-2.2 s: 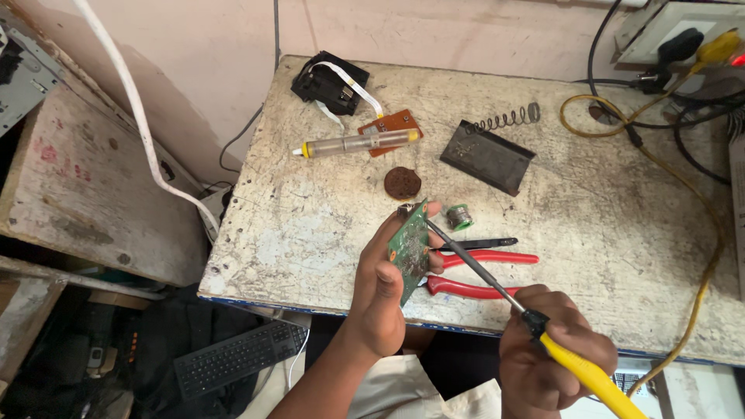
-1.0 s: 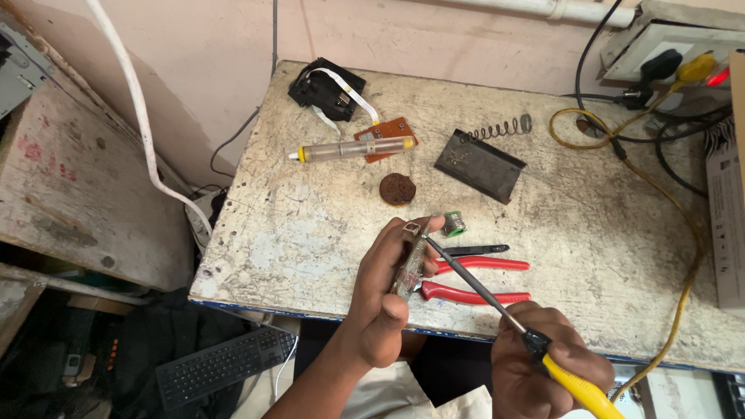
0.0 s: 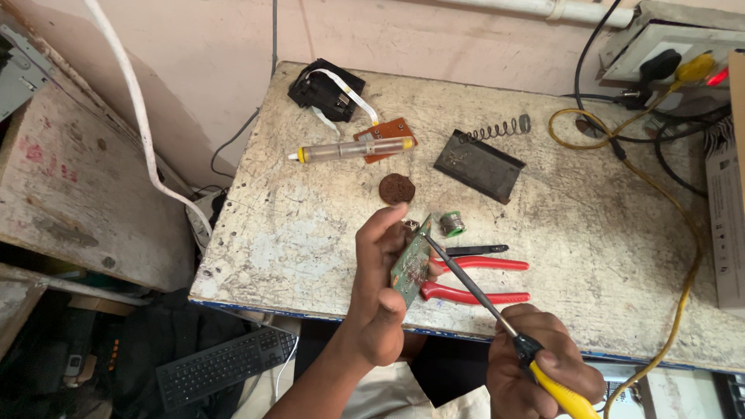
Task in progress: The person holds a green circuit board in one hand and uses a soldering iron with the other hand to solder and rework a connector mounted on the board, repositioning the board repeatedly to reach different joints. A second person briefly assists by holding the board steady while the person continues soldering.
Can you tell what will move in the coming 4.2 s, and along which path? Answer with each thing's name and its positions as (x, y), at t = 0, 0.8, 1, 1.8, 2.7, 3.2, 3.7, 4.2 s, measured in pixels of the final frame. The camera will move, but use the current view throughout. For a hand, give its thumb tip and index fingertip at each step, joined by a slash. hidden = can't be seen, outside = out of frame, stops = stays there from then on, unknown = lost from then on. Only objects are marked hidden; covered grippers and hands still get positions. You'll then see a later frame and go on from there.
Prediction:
green circuit board: (412, 263) (412, 266) (413, 267) (413, 268) (426, 297) (421, 298) (430, 313) (417, 301)
yellow-handled soldering iron: (525, 347) (527, 351) (532, 350) (533, 347) (568, 336) (574, 345) (587, 338) (571, 358)
left hand: (387, 300)/(403, 204) (396, 305)/(415, 225) (397, 308)/(408, 215) (396, 310)/(414, 226) (444, 376)/(434, 231) (427, 371)/(445, 242) (442, 390)/(454, 259) (403, 369)/(447, 251)
right hand: (545, 412)/(551, 358) (549, 410)/(552, 360) (551, 398)/(552, 359) (568, 408)/(556, 357) (622, 377)/(579, 347) (625, 393)/(600, 352) (640, 379)/(601, 341) (605, 391)/(587, 367)

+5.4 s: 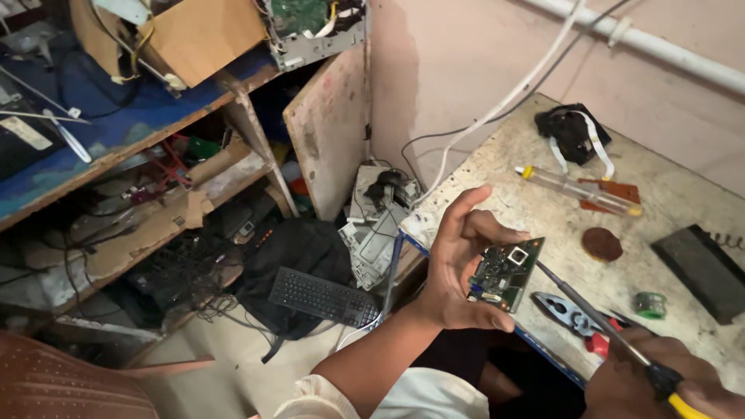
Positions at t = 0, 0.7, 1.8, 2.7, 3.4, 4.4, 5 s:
green circuit board: (505, 274) (497, 282) (492, 268) (493, 276) (493, 277) (484, 275) (480, 278)
yellow-handled soldering iron: (661, 378) (651, 377) (636, 379) (641, 387) (641, 383) (635, 397) (632, 398)
left hand: (504, 329)/(485, 188) (495, 331)/(482, 194) (478, 311)/(478, 189) (491, 326)/(475, 194) (499, 333)/(495, 243) (489, 327)/(487, 229) (477, 334)/(480, 260)
right hand: (672, 361)/(641, 353) outside/(685, 391) outside/(689, 407) outside outside/(702, 412) outside outside

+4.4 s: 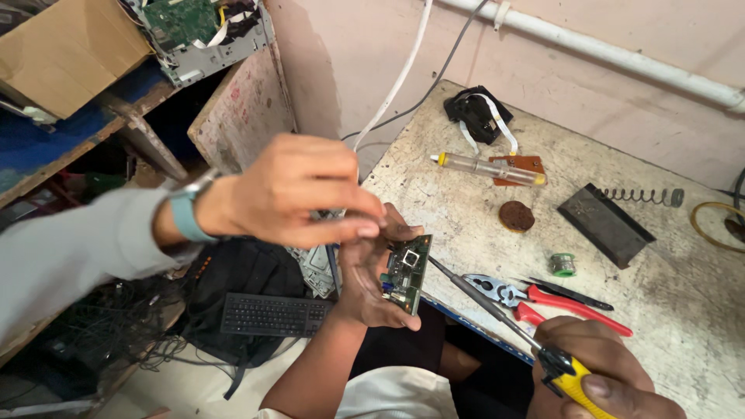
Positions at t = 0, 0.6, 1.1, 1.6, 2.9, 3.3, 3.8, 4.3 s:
green circuit board: (406, 272) (408, 273) (408, 275) (404, 272) (401, 268) (399, 265) (395, 261) (390, 258)
yellow-handled soldering iron: (552, 360) (550, 361) (549, 365) (541, 360) (534, 349) (531, 345) (538, 332) (540, 313)
left hand: (416, 324)/(404, 224) (414, 329)/(406, 255) (409, 331)/(401, 251) (411, 329)/(410, 238) (405, 319)/(405, 230) (401, 318)/(401, 228) (394, 315)/(394, 240) (385, 303)/(383, 214)
right hand: (568, 404)/(597, 372) (561, 404)/(593, 375) (560, 407)/(595, 380) (552, 401)/(592, 380) (549, 389)/(582, 366) (551, 385)/(582, 360) (559, 363)/(594, 343) (569, 343)/(595, 323)

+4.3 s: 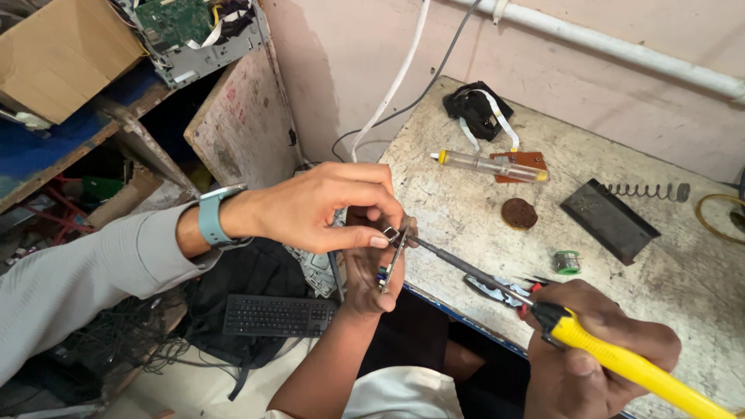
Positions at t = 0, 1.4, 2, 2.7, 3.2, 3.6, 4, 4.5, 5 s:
green circuit board: (392, 260) (405, 263) (399, 261) (408, 265) (408, 269) (396, 263) stops
yellow-handled soldering iron: (546, 314) (554, 314) (549, 312) (559, 307) (559, 303) (543, 298) (533, 288) (543, 282) (537, 285)
left hand: (388, 306)/(383, 215) (400, 319)/(409, 231) (389, 314)/(394, 214) (405, 319)/(383, 218) (412, 321)/(401, 238) (393, 316)/(397, 226) (386, 306)/(386, 201) (398, 314)/(389, 210) (382, 311)/(395, 223)
right hand: (577, 344)/(603, 324) (593, 342)/(596, 320) (586, 339)/(589, 315) (601, 331)/(593, 311) (603, 325)/(590, 308) (582, 325)/(574, 304) (573, 316)/(563, 286) (589, 308)/(567, 282) (585, 312)/(565, 282)

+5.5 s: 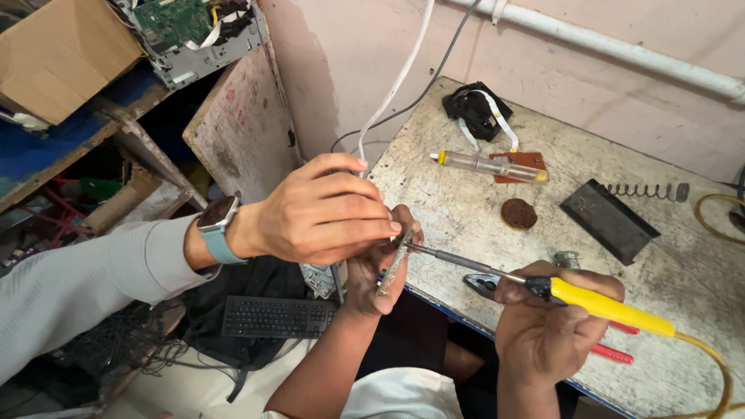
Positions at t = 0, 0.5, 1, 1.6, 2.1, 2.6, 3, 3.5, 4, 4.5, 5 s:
green circuit board: (393, 261) (390, 261) (391, 261) (383, 254) (375, 252) (374, 253) (377, 256) stops
yellow-handled soldering iron: (539, 286) (534, 285) (535, 286) (537, 286) (525, 280) (512, 272) (517, 274) stops
left hand: (384, 314)/(395, 219) (377, 304)/(387, 210) (376, 308)/(390, 246) (366, 304)/(384, 213) (352, 303)/(376, 217) (358, 299)/(373, 212) (356, 304)/(377, 204) (355, 308)/(376, 216) (357, 305)/(370, 215) (360, 308)/(374, 214) (354, 310)/(379, 210)
right hand: (582, 312)/(566, 282) (581, 312)/(562, 282) (581, 312)/(559, 283) (585, 315)/(562, 286) (572, 306)/(555, 276) (559, 297)/(539, 269) (567, 293)/(538, 273) (566, 294)/(535, 274) (567, 291)/(539, 268) (568, 294)/(541, 276) (567, 290)/(537, 276)

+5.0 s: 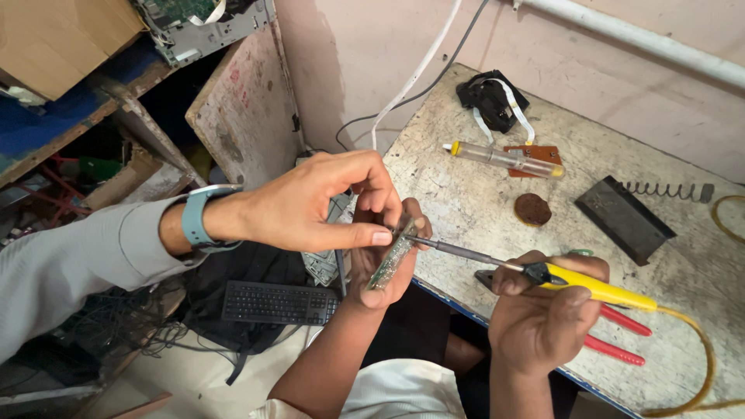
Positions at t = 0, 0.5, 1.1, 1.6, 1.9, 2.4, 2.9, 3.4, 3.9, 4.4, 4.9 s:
yellow-handled soldering iron: (536, 272) (528, 253) (500, 229) (506, 233) (506, 234) (504, 234) (505, 234) (503, 236) (504, 234) stops
left hand: (367, 306)/(393, 202) (360, 309)/(384, 213) (361, 307)/(388, 226) (364, 307)/(381, 211) (364, 306)/(381, 211) (365, 309)/(381, 212) (374, 310)/(381, 227) (369, 315)/(394, 218) (372, 313)/(397, 230) (386, 306)/(404, 238) (386, 317)/(408, 233)
right hand: (587, 291)/(554, 275) (578, 260)/(545, 257) (545, 228)/(508, 243) (552, 228)/(516, 251) (551, 230)/(515, 251) (550, 227)/(516, 234) (543, 225)/(514, 237) (543, 226)/(514, 239) (548, 227)/(513, 245) (552, 231)/(514, 250) (553, 232)/(514, 249)

